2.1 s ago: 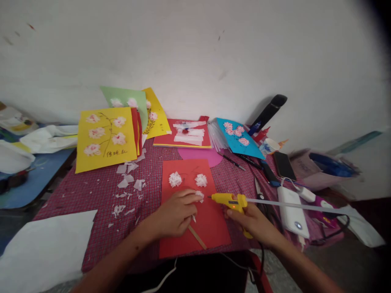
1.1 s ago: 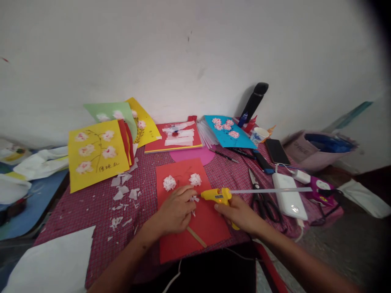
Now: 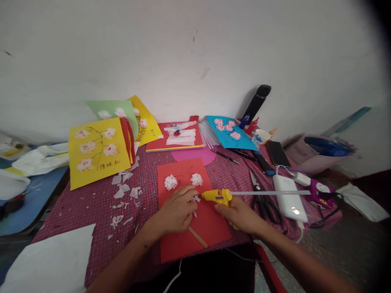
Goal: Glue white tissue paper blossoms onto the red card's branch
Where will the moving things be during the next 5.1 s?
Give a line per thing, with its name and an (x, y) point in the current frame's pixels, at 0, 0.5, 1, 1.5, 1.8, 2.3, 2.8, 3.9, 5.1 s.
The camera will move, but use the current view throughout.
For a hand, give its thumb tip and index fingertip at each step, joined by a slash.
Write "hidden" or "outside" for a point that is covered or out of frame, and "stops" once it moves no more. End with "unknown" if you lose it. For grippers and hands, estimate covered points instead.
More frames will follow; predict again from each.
yellow hot glue gun: (221, 196) (220, 198) (238, 187) (234, 183) stops
wooden craft stick: (197, 235) (197, 235) (197, 235) (197, 235) (197, 235) (197, 235) (187, 221) (203, 222) (222, 198)
small white tissue paper piece: (195, 214) (195, 214) (194, 213) (179, 221) (178, 217) (179, 213) (167, 207) (187, 211) (204, 197)
left hand: (190, 213)/(195, 214) (190, 213)/(196, 215) (188, 214)/(195, 216) (175, 221)/(182, 223) (176, 220)/(182, 223) (178, 217)/(182, 218) (167, 209)/(169, 213) (188, 213)/(192, 215) (203, 200)/(205, 196)
right hand: (216, 207)/(213, 209) (216, 209)/(209, 207) (229, 193)/(229, 201) (237, 193)/(238, 189) (213, 224)/(213, 223) (208, 224)/(208, 222) (194, 230)/(194, 223) (205, 226)/(195, 220) (222, 195)/(220, 206)

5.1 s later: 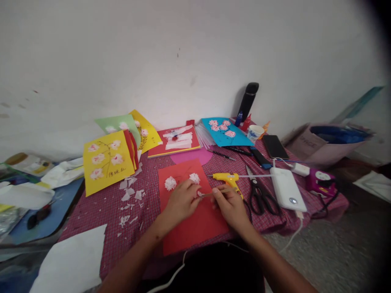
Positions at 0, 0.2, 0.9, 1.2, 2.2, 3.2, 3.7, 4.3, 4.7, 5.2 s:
yellow hot glue gun: (231, 180) (231, 180) (231, 180) (231, 180) (231, 180) (231, 180) (231, 180) (237, 178) (235, 200) (219, 212)
wooden craft stick: (214, 192) (215, 189) (210, 189) (207, 190) (212, 212) (184, 238) (166, 237) stops
small white tissue paper piece: hidden hidden hidden hidden hidden (139, 197) (139, 195) (175, 216) (186, 221) (190, 216)
left hand: (199, 197)/(202, 193) (198, 192)/(200, 188) (191, 206)/(192, 189) (189, 208)/(190, 191) (186, 211)/(188, 194) (132, 204)/(134, 203) (140, 196)/(137, 204) (175, 216)/(177, 217) (186, 222)/(185, 224) (189, 216)/(190, 215)
right hand: (213, 189)/(213, 200) (210, 186)/(210, 196) (207, 187)/(206, 196) (205, 189)/(203, 198) (215, 214)/(210, 213) (201, 233)/(188, 231) (215, 211)/(207, 203) (235, 190)/(239, 185) (223, 209)/(227, 208) (215, 216)/(218, 220)

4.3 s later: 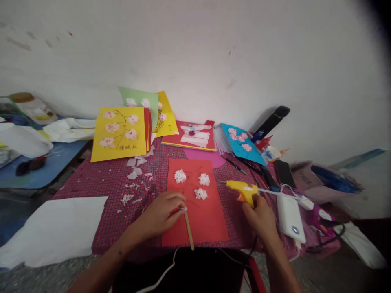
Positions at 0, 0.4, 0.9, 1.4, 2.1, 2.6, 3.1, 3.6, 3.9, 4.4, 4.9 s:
yellow hot glue gun: (247, 191) (247, 212) (227, 218) (219, 217) (218, 215) (219, 213) (212, 200) (243, 188) (233, 191) stops
wooden craft stick: (189, 229) (189, 229) (189, 229) (189, 229) (189, 229) (189, 229) (189, 229) (189, 229) (189, 229) (189, 229) (191, 218)
small white tissue paper piece: (184, 209) (192, 217) (195, 214) (195, 213) (194, 213) (195, 212) (194, 213) (194, 213) (194, 212) (174, 198) (173, 200)
left hand: (185, 210)/(186, 211) (193, 218)/(190, 220) (195, 213)/(195, 212) (194, 213)/(193, 214) (194, 213)/(195, 213) (195, 213)/(195, 213) (194, 213)/(196, 213) (194, 212)/(193, 213) (194, 212)/(194, 213) (175, 197)/(174, 201) (172, 199)/(173, 203)
right hand: (243, 202)/(246, 198) (233, 217)/(233, 217) (221, 221)/(222, 226) (216, 220)/(216, 223) (216, 217)/(217, 222) (218, 215)/(219, 221) (219, 205)/(221, 212) (235, 192)/(236, 202) (230, 193)/(231, 203) (200, 225)/(200, 218) (199, 226)/(187, 217)

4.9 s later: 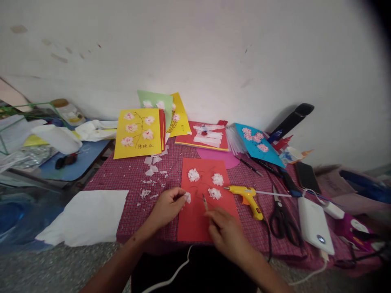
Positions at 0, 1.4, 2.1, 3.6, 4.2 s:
wooden craft stick: (209, 214) (231, 212) (239, 220) (234, 212) (237, 210)
small white tissue paper piece: (188, 197) (202, 211) (213, 208) (214, 198) (215, 197)
left hand: (187, 196)/(188, 200) (202, 212)/(204, 208) (211, 209)/(214, 210) (209, 201)/(208, 201) (209, 205)/(211, 201)
right hand: (213, 225)/(202, 215) (226, 209)/(219, 211) (229, 216)/(224, 216) (222, 205)/(218, 204) (226, 204)/(222, 203)

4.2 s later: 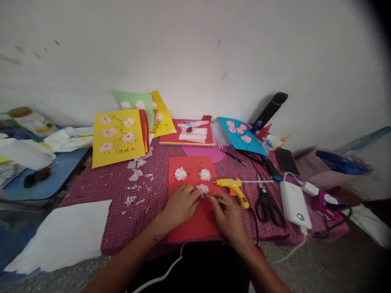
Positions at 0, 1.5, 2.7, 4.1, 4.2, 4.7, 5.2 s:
wooden craft stick: (219, 204) (220, 204) (220, 204) (222, 208) (221, 209) (199, 221) (173, 226)
small white tissue paper piece: hidden hidden hidden (134, 176) (134, 176) (134, 174) (162, 205)
left hand: (197, 202)/(200, 198) (198, 203)/(198, 202) (198, 203)/(201, 200) (129, 196)/(133, 194) (126, 188)/(129, 188) (132, 177)/(132, 182) (161, 200)/(161, 207)
right hand: (213, 199)/(209, 198) (214, 200)/(209, 201) (213, 200)/(209, 198) (217, 208)/(214, 205) (216, 209)/(213, 205) (200, 218)/(189, 212) (178, 209)/(174, 202)

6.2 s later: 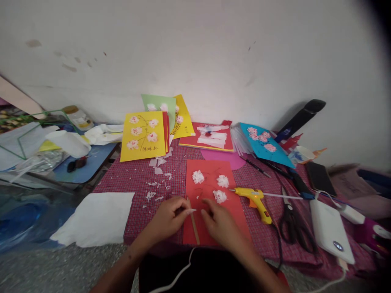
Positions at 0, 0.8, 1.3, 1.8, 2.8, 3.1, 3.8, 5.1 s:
yellow hot glue gun: (255, 197) (254, 197) (276, 203) (242, 218) (231, 218) (233, 218) (233, 215) (263, 193)
small white tissue paper piece: (191, 211) (196, 212) (192, 200) (202, 209) stops
left hand: (191, 212)/(191, 216) (196, 210)/(197, 208) (191, 197)/(190, 201) (202, 208)/(203, 211) (201, 212)/(201, 216) stops
right hand: (203, 212)/(198, 206) (261, 209)/(261, 203) (261, 211)/(262, 205) (234, 221)/(236, 225) (229, 220)/(232, 225) (228, 219)/(233, 226) (231, 219)/(234, 224) (255, 193)/(256, 200)

